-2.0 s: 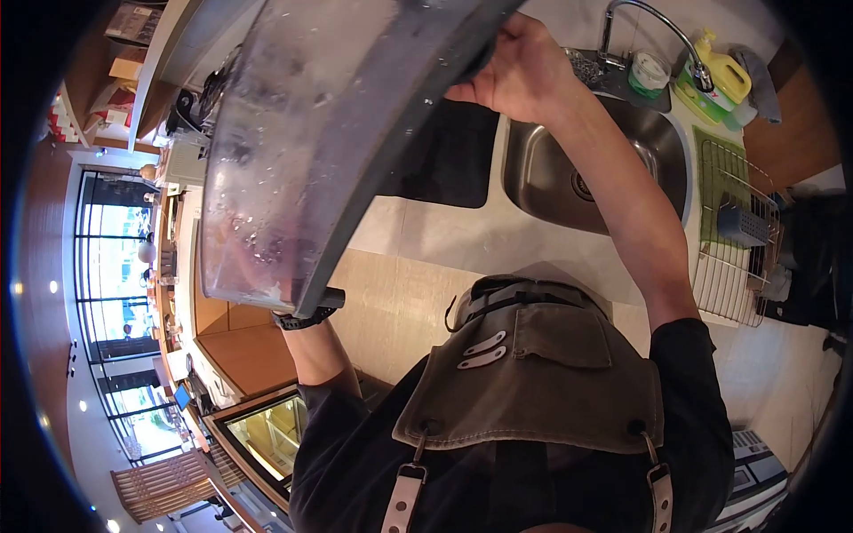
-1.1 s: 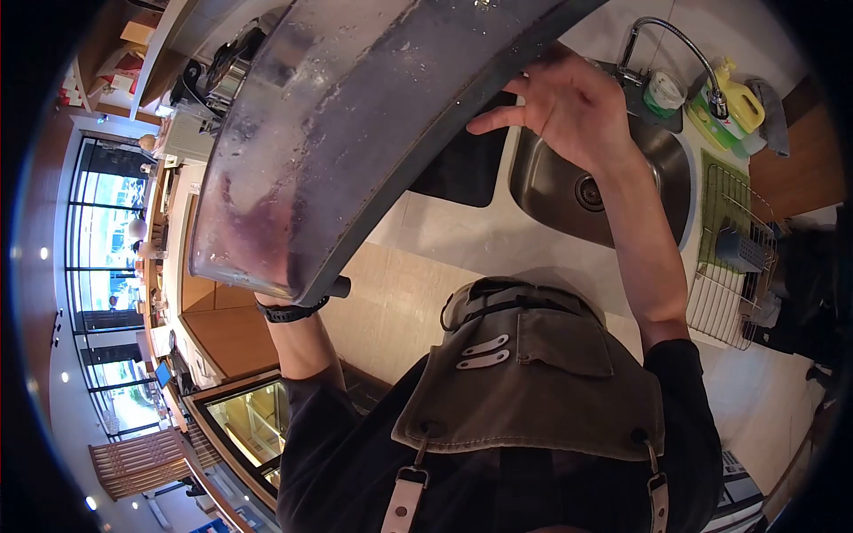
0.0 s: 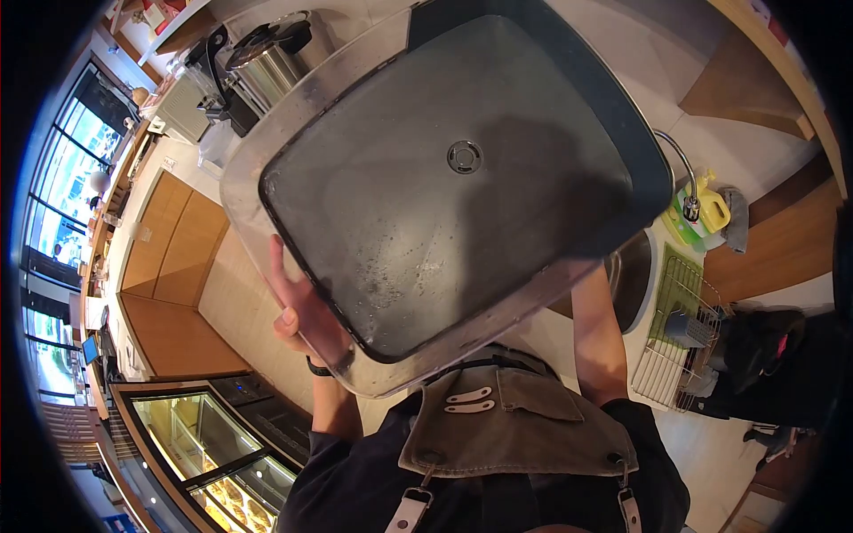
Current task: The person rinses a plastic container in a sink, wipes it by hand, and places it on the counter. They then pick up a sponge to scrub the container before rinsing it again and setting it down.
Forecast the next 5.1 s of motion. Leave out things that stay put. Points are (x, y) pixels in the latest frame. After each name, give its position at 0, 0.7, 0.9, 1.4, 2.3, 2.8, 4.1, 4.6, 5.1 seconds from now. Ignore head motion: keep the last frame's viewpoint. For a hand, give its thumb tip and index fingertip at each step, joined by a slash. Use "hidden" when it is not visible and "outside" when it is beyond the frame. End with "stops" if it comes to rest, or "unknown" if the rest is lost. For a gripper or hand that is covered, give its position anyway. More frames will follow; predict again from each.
clear plastic container with dark gray base: (446, 180) (454, 174) (458, 179) (471, 176) (484, 178) (479, 167) (459, 83) (533, 86) (604, 141)
left hand: (288, 310)/(282, 237) (259, 298)/(264, 219) (262, 302)/(262, 219) (271, 296)/(276, 214) (287, 268)/(314, 212) (293, 258)/(324, 212) (346, 208)/(397, 204) (471, 189)/(513, 199) (554, 229)/(578, 252)
right hand: (569, 199)/(568, 178) (593, 262)/(595, 242) (593, 277)/(596, 258) (582, 263)/(585, 244) (574, 235)/(576, 217) (567, 219)/(569, 204) (601, 59)/(629, 12) (713, 90)/(723, 11) (712, 93)/(727, 37)

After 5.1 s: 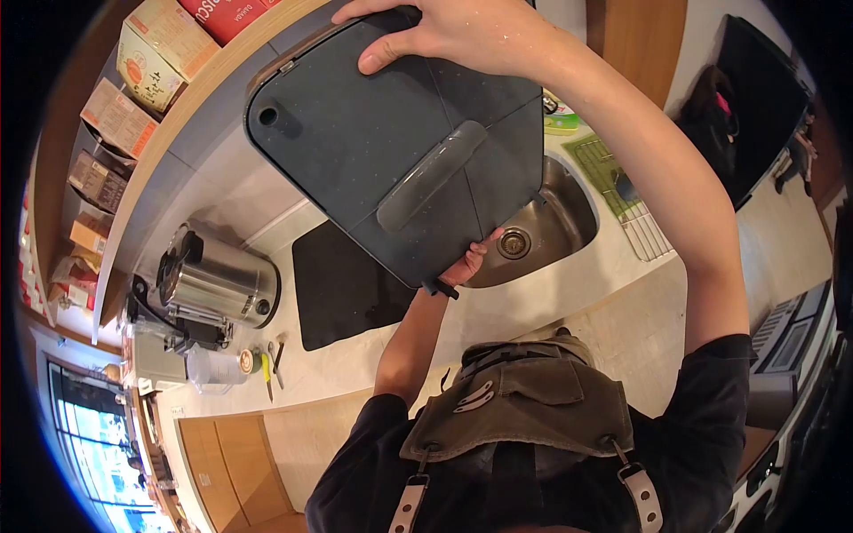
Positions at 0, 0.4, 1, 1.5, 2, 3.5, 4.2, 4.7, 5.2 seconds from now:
clear plastic container with dark gray base: (407, 140) (479, 195) (380, 262) (353, 272) (365, 257) (380, 253) (339, 254) (340, 262) (343, 263)
left hand: (460, 222)/(492, 219) (422, 257)/(441, 244) (344, 363)/(335, 338) (377, 341)/(354, 352) (387, 329)/(362, 342) (274, 243)/(268, 222) (276, 276)/(295, 272) (285, 278)/(305, 272) (298, 295)/(313, 286)
right hand: (370, 61)/(358, 13) (511, 111)/(490, 59) (482, 197)/(462, 205) (423, 217)/(415, 234) (428, 188)/(400, 208) (438, 298)/(431, 284) (450, 291)/(451, 279) (409, 260)/(429, 236) (403, 286)/(429, 251)

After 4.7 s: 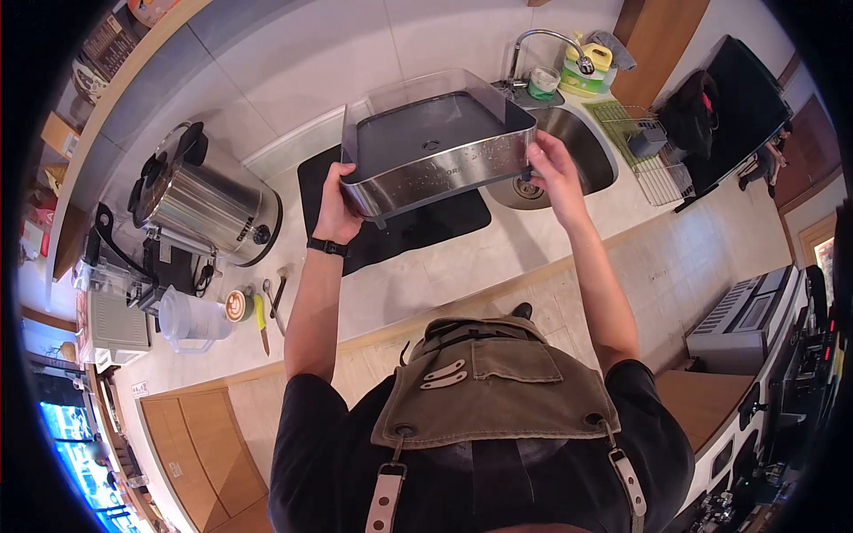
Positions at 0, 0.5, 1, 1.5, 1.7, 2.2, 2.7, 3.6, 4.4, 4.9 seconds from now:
clear plastic container with dark gray base: (437, 147) (425, 155) (426, 172) (418, 169) (415, 165) (410, 172) stops
left hand: (351, 164)/(370, 164) (351, 195)/(366, 187) (375, 232)/(371, 199) (371, 230)/(363, 198) (369, 236)/(359, 202) (362, 234)/(355, 206) (360, 231)/(352, 207) (357, 228)/(357, 214) (361, 243)/(355, 216) (360, 231)/(357, 209)
right hand: (534, 145)/(534, 135) (502, 180)/(522, 152) (505, 205)/(504, 184) (497, 202)/(496, 178) (497, 200)/(495, 175) (487, 199)/(486, 186) (486, 203)/(486, 190) (487, 202)/(483, 188) (489, 216)/(487, 191) (486, 206)/(482, 189)

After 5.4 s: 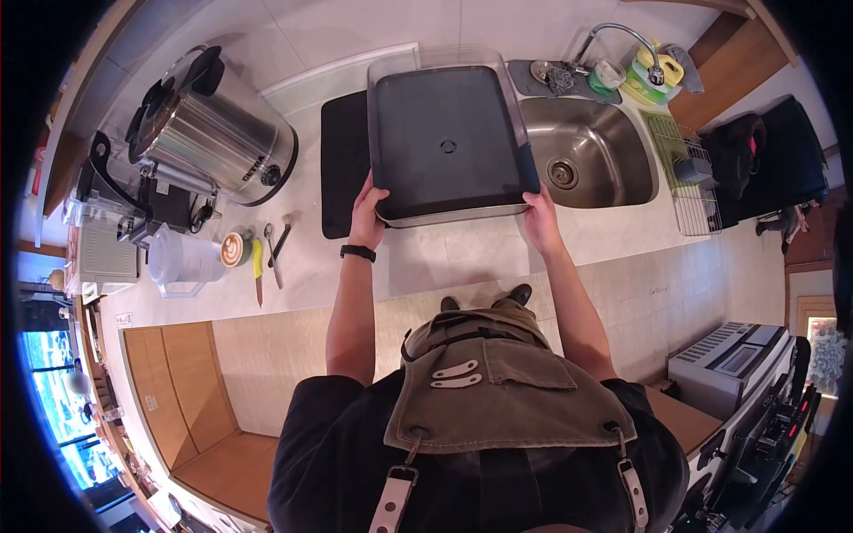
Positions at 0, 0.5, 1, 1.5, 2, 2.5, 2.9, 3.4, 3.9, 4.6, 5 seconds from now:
clear plastic container with dark gray base: (448, 141) (448, 141) (449, 141) (450, 141) (452, 139) (447, 139) (459, 138) (460, 144) (577, 135) (592, 99) (588, 90)
left hand: (384, 194)/(383, 169) (384, 197)/(382, 170) (383, 195)/(382, 168) (385, 190)/(383, 166) (382, 185)/(379, 168) (379, 193)/(349, 201) (478, 204)/(448, 227) (449, 231)/(449, 232) (478, 175)/(445, 139) (622, 101)/(627, 70) (621, 125)/(627, 100)
right hand: (526, 197)/(525, 175) (527, 198)/(525, 176) (528, 194)/(526, 177) (529, 193)/(525, 174) (530, 194)/(525, 174) (560, 203)/(551, 187) (613, 191)/(609, 186) (613, 190)/(607, 185) (661, 160)/(625, 144) (653, 158)/(630, 124) (656, 159)/(631, 123)

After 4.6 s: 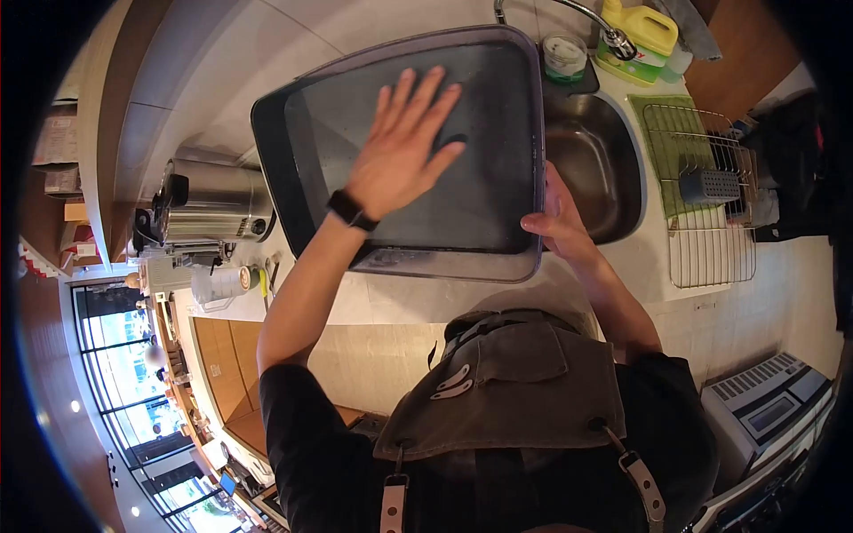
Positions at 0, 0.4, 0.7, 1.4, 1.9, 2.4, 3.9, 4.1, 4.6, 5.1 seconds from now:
clear plastic container with dark gray base: (407, 160) (382, 160) (380, 160) (377, 177) (394, 176) (406, 166) (346, 196) (345, 192) (339, 190) (342, 197)
left hand: (457, 144)/(456, 88) (481, 172)/(489, 127) (479, 215)/(504, 175) (455, 205)/(473, 161) (382, 215)/(390, 159) (315, 203)/(307, 173) (304, 203)/(322, 194) (305, 200)/(322, 188) (296, 201)/(317, 185) (303, 223)/(310, 207)
right hand: (526, 221)/(523, 156) (519, 228)/(514, 157) (521, 229)/(513, 152) (522, 241)/(519, 159) (541, 237)/(533, 162) (560, 227)/(544, 169) (410, 249)/(422, 215) (404, 248)/(420, 211) (400, 247)/(410, 209) (404, 231)/(415, 215)

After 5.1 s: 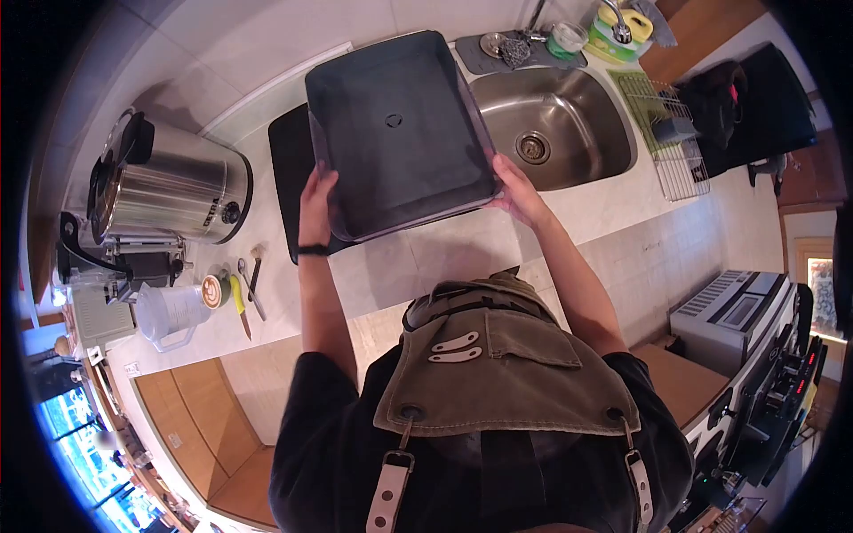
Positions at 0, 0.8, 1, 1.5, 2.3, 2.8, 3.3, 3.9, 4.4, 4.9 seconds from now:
clear plastic container with dark gray base: (399, 135) (406, 129) (425, 135) (424, 159) (393, 139) (404, 136) (389, 155) (584, 164) (643, 192) (641, 181)
left hand: (332, 175)/(327, 164) (311, 193)/(308, 183) (259, 143)/(253, 132) (311, 243)/(331, 217) (353, 237)/(340, 252) (348, 233)/(360, 229) (342, 273)/(349, 261) (430, 154)/(423, 155) (464, 116)/(452, 117) (463, 115)/(455, 120)
right hand: (499, 157)/(483, 152) (508, 163)/(494, 136) (569, 110)/(537, 87) (565, 16)/(531, 21) (482, 158)/(472, 117) (485, 154)/(475, 118) (475, 186)/(465, 139) (660, 263)/(660, 213) (687, 299)/(696, 259) (689, 278)/(693, 241)

